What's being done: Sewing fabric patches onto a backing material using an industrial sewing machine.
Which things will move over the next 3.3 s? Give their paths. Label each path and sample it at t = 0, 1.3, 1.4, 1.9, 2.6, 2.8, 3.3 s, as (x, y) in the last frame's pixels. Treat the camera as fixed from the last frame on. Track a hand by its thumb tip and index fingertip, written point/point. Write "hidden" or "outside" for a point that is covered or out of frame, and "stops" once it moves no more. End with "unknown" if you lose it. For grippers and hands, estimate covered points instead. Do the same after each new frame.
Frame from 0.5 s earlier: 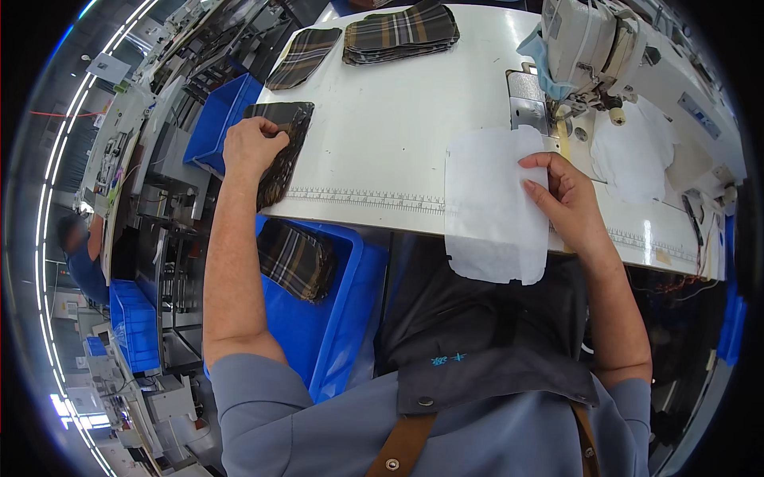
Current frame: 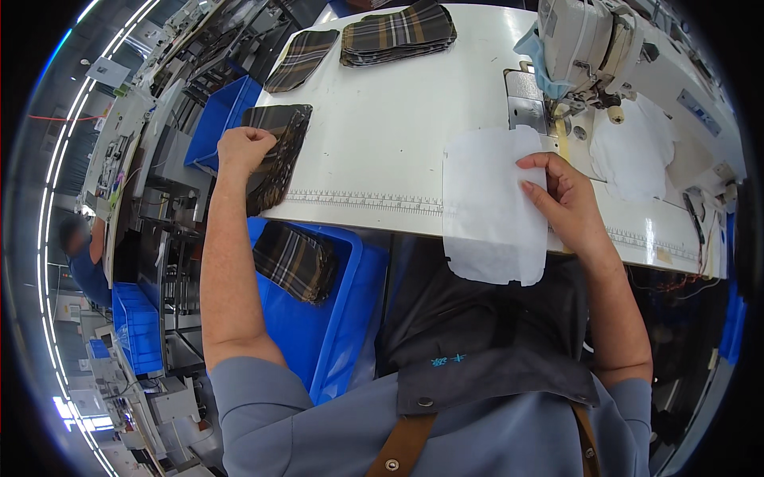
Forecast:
white backing fabric piece: (494, 205) (536, 255) (549, 263) (537, 168) hidden hidden hidden
dark plaid fabric patch: (272, 155) (491, 208) (510, 207) (511, 219) (515, 212) (514, 209) (506, 209)
left hand: (271, 140)/(266, 141) (516, 187)/(514, 176) (527, 154)/(519, 125) (514, 154)/(505, 147) (512, 143)/(499, 135) (513, 142)/(507, 129) (510, 130)/(506, 123)
right hand: (524, 187)/(519, 169) (528, 174)/(522, 181) (532, 179)/(535, 191) (527, 197)/(531, 190) (532, 183)/(538, 192) (529, 181)/(536, 192) (536, 186)/(537, 155)

